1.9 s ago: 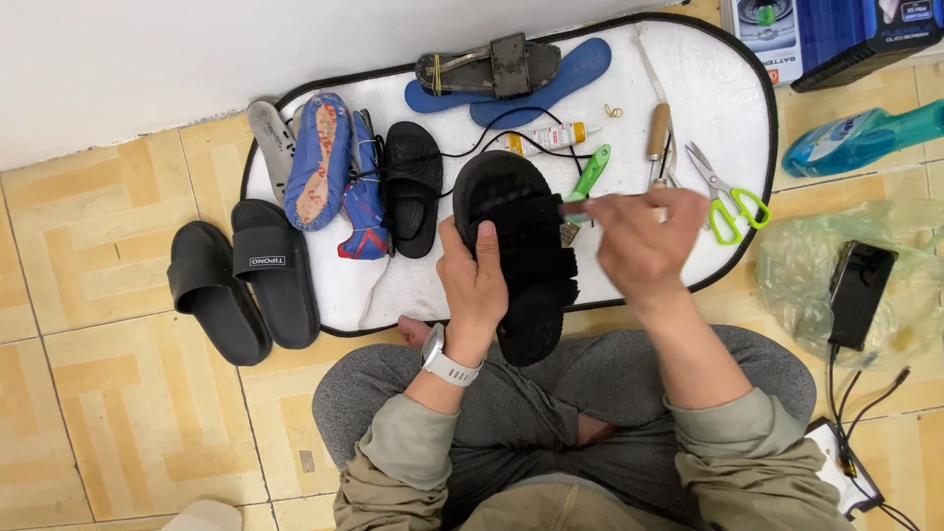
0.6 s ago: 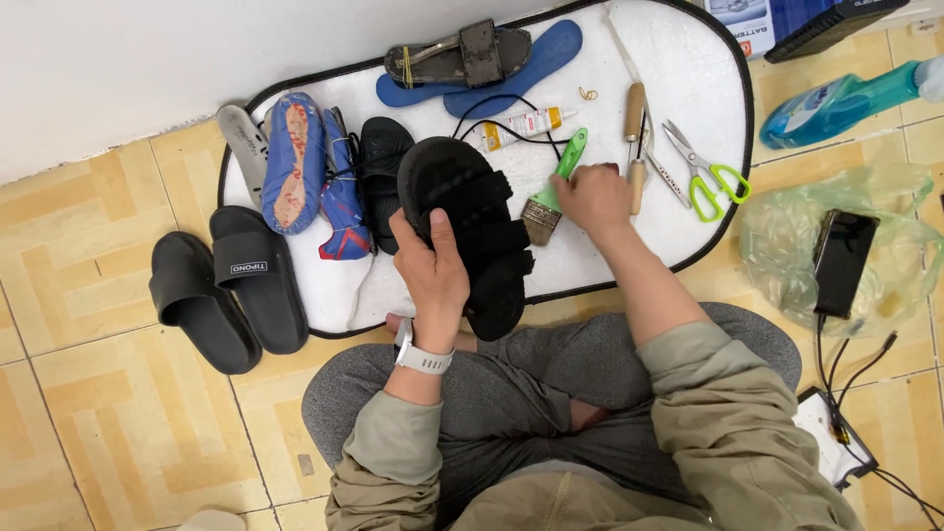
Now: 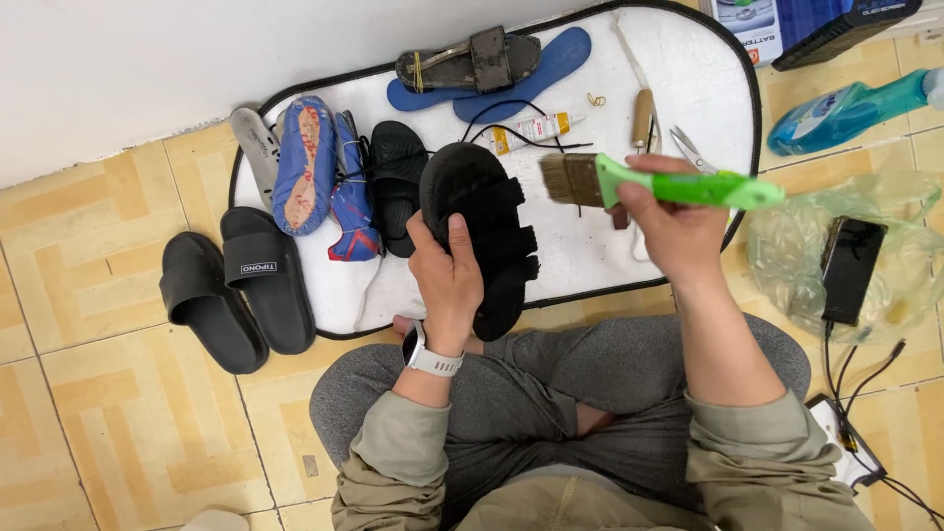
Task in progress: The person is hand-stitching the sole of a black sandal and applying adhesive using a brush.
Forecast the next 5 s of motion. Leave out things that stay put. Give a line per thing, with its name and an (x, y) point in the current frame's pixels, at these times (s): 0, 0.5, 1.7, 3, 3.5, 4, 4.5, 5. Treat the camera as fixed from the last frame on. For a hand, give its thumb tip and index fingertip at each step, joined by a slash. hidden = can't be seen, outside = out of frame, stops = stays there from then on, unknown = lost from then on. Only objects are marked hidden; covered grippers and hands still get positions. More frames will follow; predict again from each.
black strapped sandal: (484, 236) (490, 237) (509, 243) (517, 270) (514, 260) (502, 246) (500, 247) (493, 235)
green-handled paintbrush: (656, 186) (655, 203) (715, 197) (685, 169) (740, 160) (731, 171) hidden hidden
left hand: (448, 217)/(443, 212) (456, 218)/(446, 211) (465, 223)/(470, 214) (472, 219)/(482, 226) (476, 215)/(479, 219) (451, 215)/(461, 212) (450, 217)/(462, 215) (443, 214)/(453, 211)
right hand: (610, 191)/(619, 169) (592, 215)/(605, 197) (634, 199)/(641, 188) (619, 168)/(609, 168) (653, 165)/(656, 156) (628, 184)/(631, 172) (564, 237)/(555, 224) (565, 233)/(568, 218)

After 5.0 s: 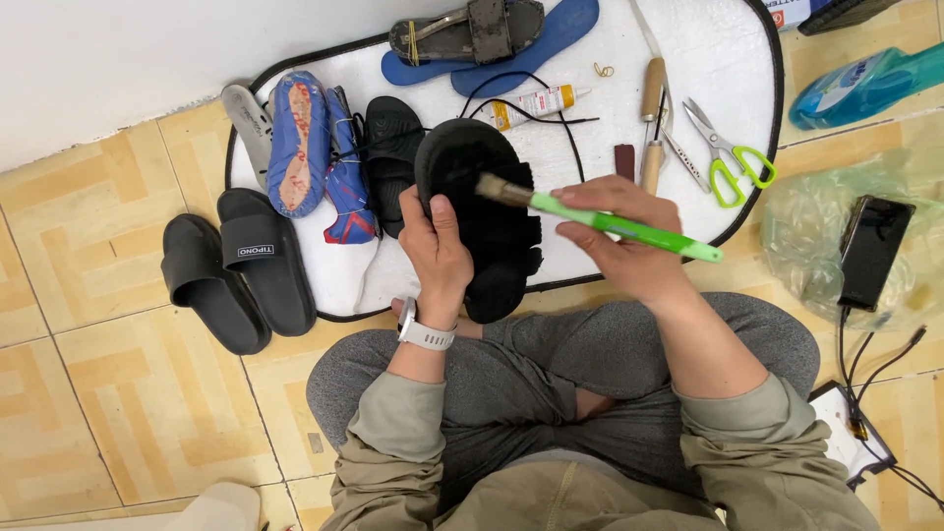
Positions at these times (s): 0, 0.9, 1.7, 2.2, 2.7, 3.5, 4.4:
black strapped sandal: (482, 218) (472, 219) (462, 214) (465, 211) (479, 219) (459, 218) (482, 239)
green-handled paintbrush: (597, 220) (557, 267) (651, 224) (560, 268) (557, 298) (635, 287) (549, 317)
left hand: (429, 197)/(441, 193) (418, 205)/(433, 202) (401, 206)/(415, 195) (410, 203)/(422, 202) (418, 208)/(434, 204) (386, 188)/(402, 190) (418, 188)/(427, 189)
right hand: (555, 218)/(558, 202) (524, 262)/(526, 252) (605, 215)/(602, 200) (534, 250)/(529, 253) (513, 301)/(509, 294) (577, 286)/(580, 269) (513, 329)/(513, 327)

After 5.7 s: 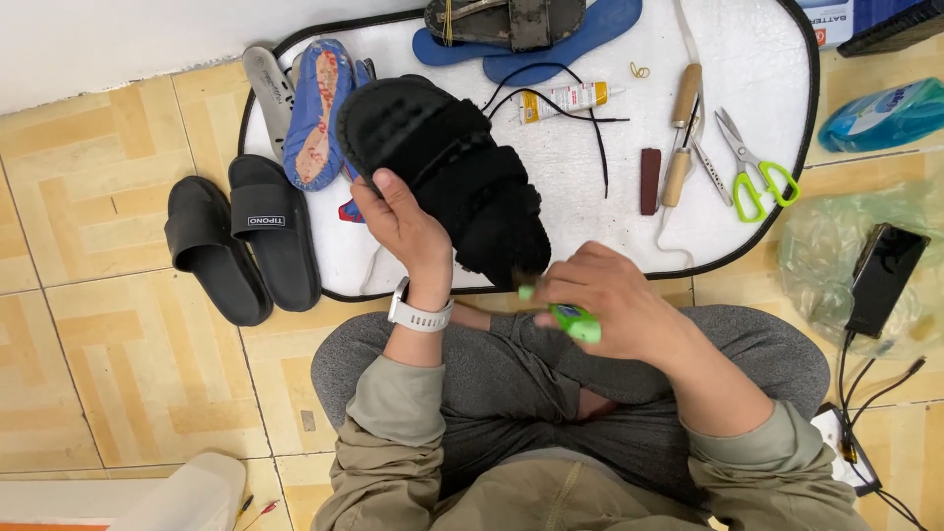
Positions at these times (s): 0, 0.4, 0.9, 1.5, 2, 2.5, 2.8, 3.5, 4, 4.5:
black strapped sandal: (448, 180) (427, 173) (428, 167) (473, 195) (463, 185) (459, 192) (461, 201) (486, 246) (502, 231) (497, 203)
green-handled paintbrush: (561, 307) (670, 235) (662, 207) (562, 318) (651, 190) (568, 150) stops
folded reddish-brown sandpaper strip: (649, 181) (649, 181) (649, 181) (649, 181) (648, 171) (647, 164) (652, 166) (630, 257) (649, 203) (523, 259)
left hand: (378, 177)/(394, 176) (344, 174)/(327, 168) (358, 183)/(345, 164) (398, 167)/(416, 173) (389, 185)/(400, 157) (387, 191)/(397, 166) (386, 200)/(398, 178) (402, 212)/(425, 207) (426, 198)/(446, 191) (435, 176)/(455, 179)
right hand: (526, 324)/(541, 311) (633, 226)/(637, 218) (621, 198)/(632, 204) (573, 321)/(517, 298) (628, 180)/(648, 155) (628, 182)/(658, 168) (654, 174)/(660, 176) (650, 231)/(640, 263) (668, 217)/(646, 168) (534, 262)/(536, 256)

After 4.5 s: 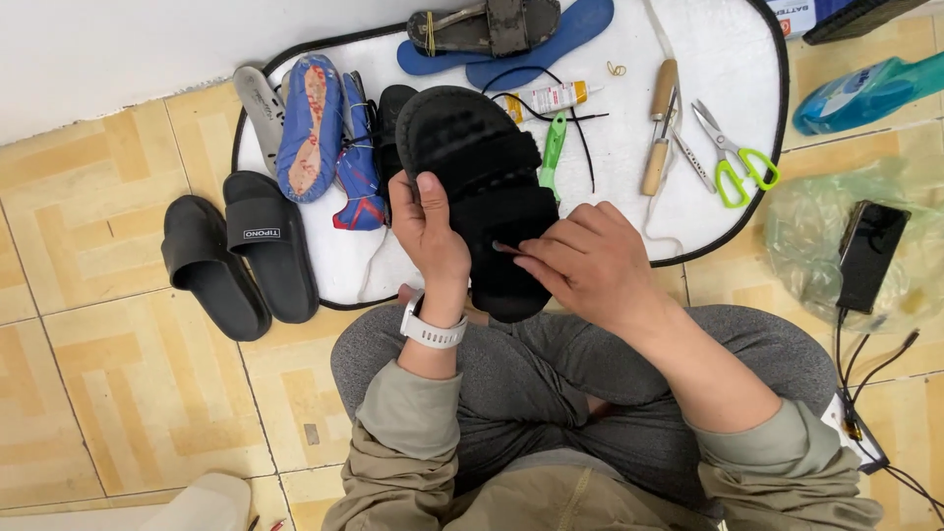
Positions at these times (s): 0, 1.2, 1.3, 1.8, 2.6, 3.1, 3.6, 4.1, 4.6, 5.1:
folded reddish-brown sandpaper strip: (509, 249) (482, 225) (475, 242) (476, 227) (485, 226) (480, 238) stops
right hand: (520, 253)/(521, 247) (495, 235)/(487, 226) (488, 249)/(483, 247) (494, 239)/(479, 227) (503, 235)/(488, 223) (496, 246)/(483, 238) (498, 235)/(487, 227) (493, 243)/(482, 240) (491, 232)/(488, 233) (494, 242)/(479, 237)

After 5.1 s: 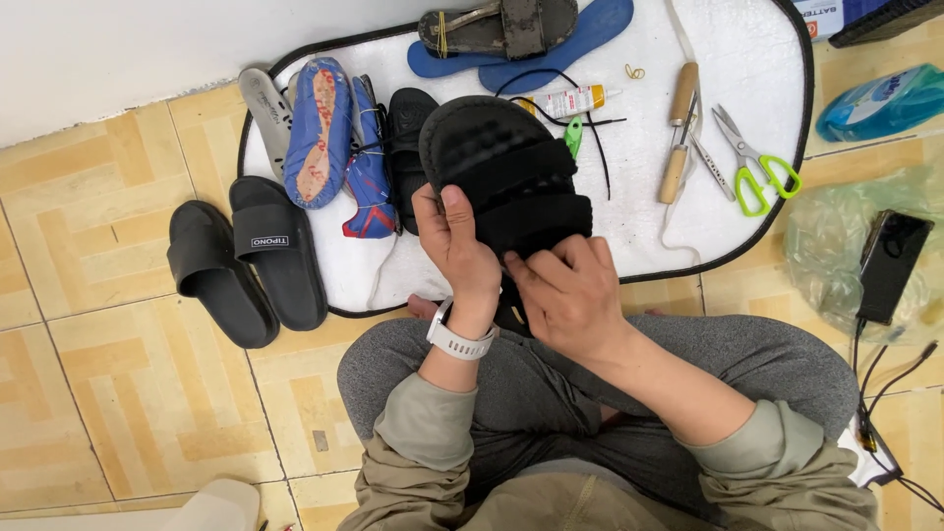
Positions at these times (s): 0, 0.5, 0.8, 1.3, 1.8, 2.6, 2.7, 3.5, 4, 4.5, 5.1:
black strapped sandal: (509, 209) (507, 210) (508, 211) (509, 210) (501, 214) (504, 212) (508, 213) (510, 215) (512, 214) (500, 215) (466, 205)
folded reddish-brown sandpaper strip: (509, 264) (526, 245) (511, 263) (519, 254) (510, 284) (526, 268) (520, 253) (556, 265) (579, 265) (641, 239) (567, 279)
left hand: (444, 193)/(461, 188) (441, 197)/(459, 192) (441, 198)/(458, 193) (443, 198)/(459, 197) (433, 203)/(451, 198) (434, 196)/(453, 194) (441, 198)/(461, 199) (437, 196)/(458, 193) (445, 196)/(463, 194) (429, 202)/(444, 196) (402, 230)/(391, 202)
right hand: (520, 267)/(503, 261) (542, 250)/(521, 234) (538, 265)/(508, 258) (546, 255)/(514, 244) (543, 275)/(507, 277) (556, 268)/(523, 256) (546, 254)/(516, 239) (569, 262)/(558, 259) (590, 253)/(578, 260) (607, 255)/(606, 224) (568, 250)/(568, 274)

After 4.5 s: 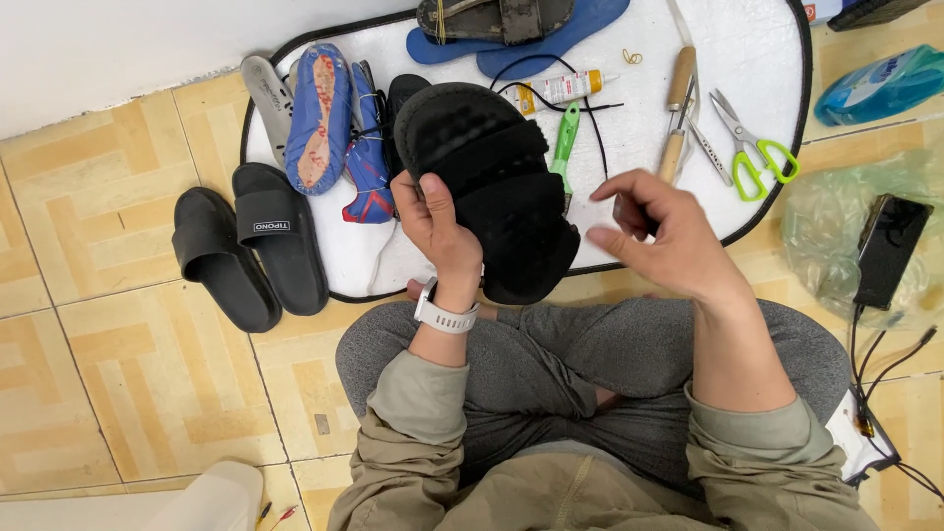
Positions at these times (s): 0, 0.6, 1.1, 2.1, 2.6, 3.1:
black strapped sandal: (491, 192) (460, 185) (474, 195) (489, 200) (496, 234) (513, 281)
folded reddish-brown sandpaper strip: (630, 215) (559, 258) (618, 225) (650, 175) (679, 135) (679, 135)
left hand: (421, 179)/(436, 173) (396, 209)/(386, 181) (379, 166)/(389, 170) (404, 159)/(399, 175) (415, 203)/(419, 200) (454, 236)/(466, 234)
right hand: (595, 230)/(595, 200) (560, 229)/(560, 253) (612, 202)/(606, 211) (624, 185)/(653, 188) (661, 182)/(674, 190) (542, 340)/(551, 278)

